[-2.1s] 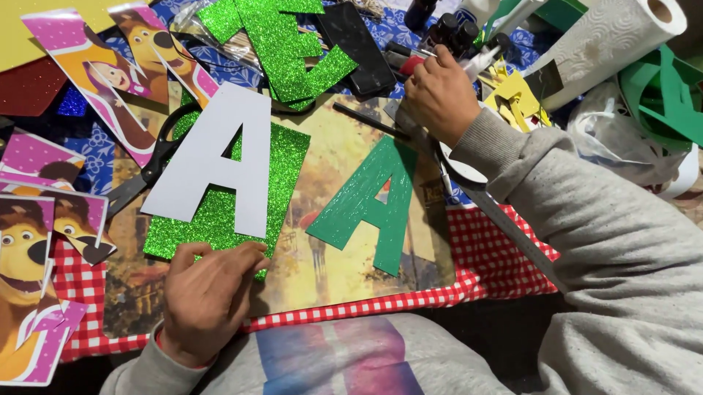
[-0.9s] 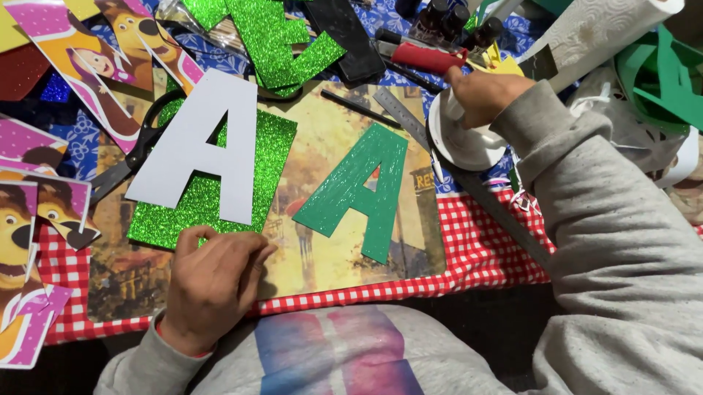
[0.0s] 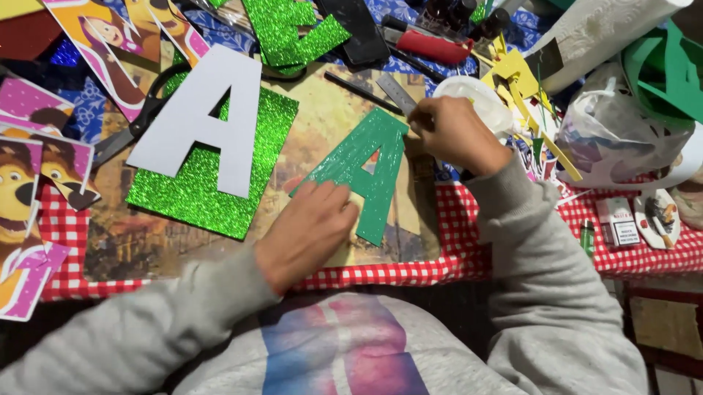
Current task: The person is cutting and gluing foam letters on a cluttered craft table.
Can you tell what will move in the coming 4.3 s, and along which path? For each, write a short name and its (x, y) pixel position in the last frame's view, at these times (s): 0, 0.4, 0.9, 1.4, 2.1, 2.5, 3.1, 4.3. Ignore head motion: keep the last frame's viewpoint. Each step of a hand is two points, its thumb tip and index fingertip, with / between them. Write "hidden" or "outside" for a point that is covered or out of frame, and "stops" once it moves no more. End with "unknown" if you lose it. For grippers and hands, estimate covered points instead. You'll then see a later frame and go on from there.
white paper letter A: (204, 123) (204, 123) (204, 123) (204, 123) (209, 128) (333, 97) (559, 147) (343, 213)
green glitter foam letter A: (360, 178) (376, 172) (377, 178) (360, 169) (118, 199) (181, 225) (367, 193) (306, 189)
left hand: (339, 221)/(338, 219) (362, 183)/(359, 177) (346, 190)/(356, 173) (331, 195)/(341, 143) (114, 254)/(75, 179) (170, 285)/(150, 214) (347, 204)/(350, 187) (260, 284)/(249, 284)
right hand: (415, 129)/(412, 117) (407, 116)/(405, 108) (429, 108)/(430, 98) (445, 99)/(442, 91) (242, 106)/(251, 52) (401, 33)/(391, 33) (606, 78)/(588, 73) (379, 148)/(370, 143)

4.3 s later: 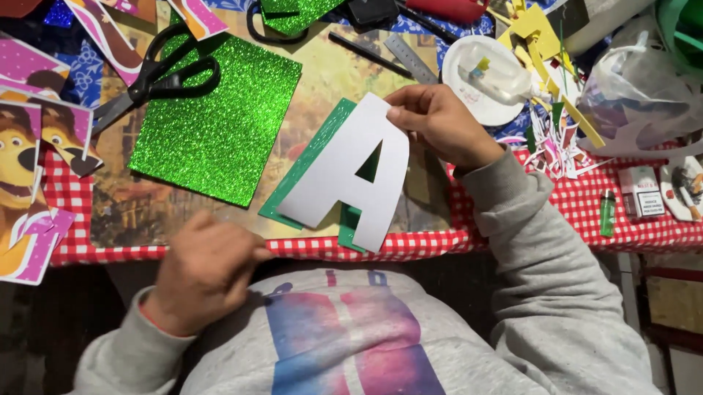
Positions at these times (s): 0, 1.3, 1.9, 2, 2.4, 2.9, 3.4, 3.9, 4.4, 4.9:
left hand: (263, 256)/(251, 255) (291, 256)/(280, 231) (293, 252)/(281, 229) (292, 253)/(280, 230) (288, 252)/(272, 227) (292, 258)/(272, 225) stops
right hand: (391, 113)/(381, 109) (377, 108)/(374, 103) (378, 105)/(377, 103) (379, 106)/(377, 103) (380, 108)/(379, 104) (382, 103)/(380, 99) (378, 105)/(377, 101) (373, 107)/(378, 99) (367, 105)/(376, 99) (366, 106)/(375, 100)

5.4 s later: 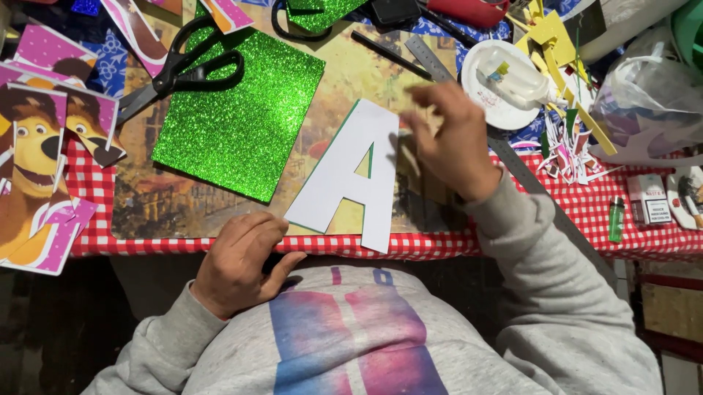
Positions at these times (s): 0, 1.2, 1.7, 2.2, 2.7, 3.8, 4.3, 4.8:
white paper letter A: (353, 179) (359, 173) (358, 179) (362, 178) (362, 178) (362, 178) (373, 183) (366, 178)
left hand: (300, 255)/(284, 226) (341, 201)/(333, 147) (339, 202)/(329, 145) (407, 279)/(414, 216) (464, 328)/(481, 203) outside/(546, 321) (381, 240)/(382, 170) (382, 247)/(382, 169)
right hand: (403, 114)/(411, 94) (352, 210)/(349, 142) (374, 182)/(367, 129) (455, 177)/(395, 144) (476, 296)/(487, 180) (559, 377)/(597, 274) (421, 68)/(369, 100) (399, 92)/(382, 75)

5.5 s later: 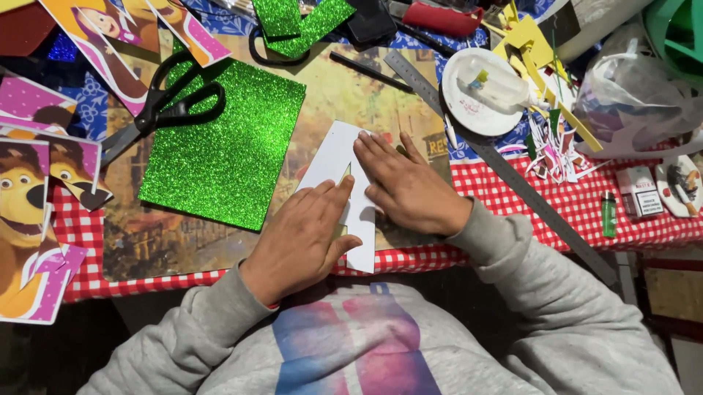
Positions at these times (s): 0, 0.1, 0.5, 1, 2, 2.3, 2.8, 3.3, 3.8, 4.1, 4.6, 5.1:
green glitter foam letter A: hidden hidden hidden hidden hidden hidden hidden (366, 192) (349, 202) (349, 193) (348, 165) (346, 142)
left hand: (359, 239)/(349, 177) (354, 235)/(345, 175) (234, 238)/(240, 210) (232, 244)/(227, 222) (345, 238)/(336, 194) (335, 236)/(348, 209) (363, 272)/(378, 250) (284, 177)/(251, 131) (335, 209)/(336, 152) (333, 189)/(332, 132) (328, 188)/(328, 137) (319, 180)/(317, 136)
right hand: (369, 190)/(360, 140) (370, 175)/(362, 127) (357, 173)/(340, 128) (309, 318)/(276, 242) (384, 228)/(385, 185) (428, 210)/(415, 201) (447, 214)/(419, 210) (454, 185)/(468, 130) (386, 160)/(371, 91) (377, 146)/(370, 84) (376, 120)/(372, 64) (365, 170)/(357, 122)

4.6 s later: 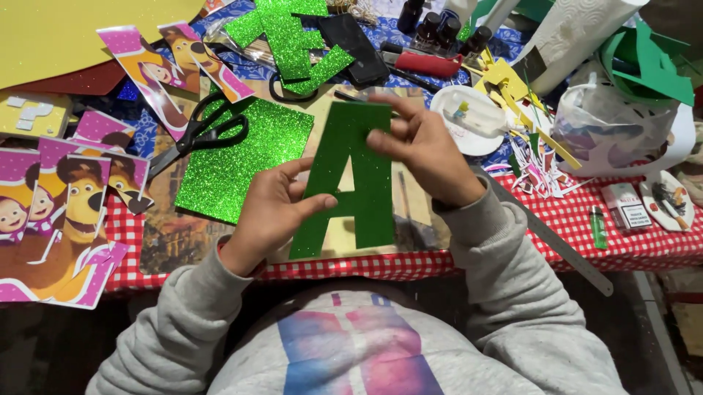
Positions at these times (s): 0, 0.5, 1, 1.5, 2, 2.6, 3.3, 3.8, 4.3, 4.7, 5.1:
green glitter foam letter A: (348, 181) (346, 162) (350, 143) (345, 124) (340, 141) (337, 234) (341, 204) (321, 43) (278, 182) (271, 170) (257, 131)
left hand: (332, 201)/(332, 161) (325, 193)/(323, 160) (325, 204)/(326, 169) (319, 202)/(322, 169) (319, 207)/(322, 162) (325, 221)/(332, 195) (317, 190)/(298, 144) (240, 202)/(217, 178) (217, 128)/(186, 74) (198, 96)/(170, 49) (186, 84)/(154, 39)
right hand: (369, 141)/(365, 101) (362, 183)/(355, 146) (371, 189)/(365, 157) (374, 196)/(370, 181) (373, 212)/(369, 197) (366, 212)/(367, 207) (362, 136)/(361, 130) outside (226, 117)/(201, 78) (267, 152)/(254, 112) (323, 193)/(313, 171)

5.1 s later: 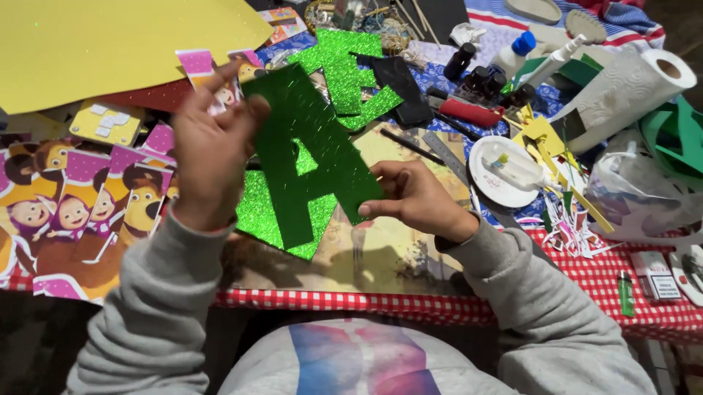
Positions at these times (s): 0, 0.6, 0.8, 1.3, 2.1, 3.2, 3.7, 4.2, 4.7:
green glitter foam letter A: (308, 154) (294, 143) (337, 64) (340, 73) (344, 85) (344, 85) (331, 78) (326, 76) (340, 74)
green glitter foam sheet: (266, 211) (266, 211) (266, 211) (266, 211) (266, 211) (303, 188) (303, 207) stops
left hand: (267, 110)/(248, 72) (317, 192)/(310, 155) (300, 200)/(272, 157) (266, 193)/(269, 174) (245, 200)/(246, 197) (265, 197)/(242, 180) (260, 232)/(249, 212) (260, 233)/(250, 210) (268, 235)/(258, 213)
right hand: (362, 214)/(355, 194) (371, 173)/(369, 157) (388, 132)/(391, 117) (401, 185)/(395, 171) (387, 124)/(399, 112) (350, 169)/(348, 170) (347, 108)/(372, 84) (352, 102)/(369, 72) (352, 132)/(370, 115)

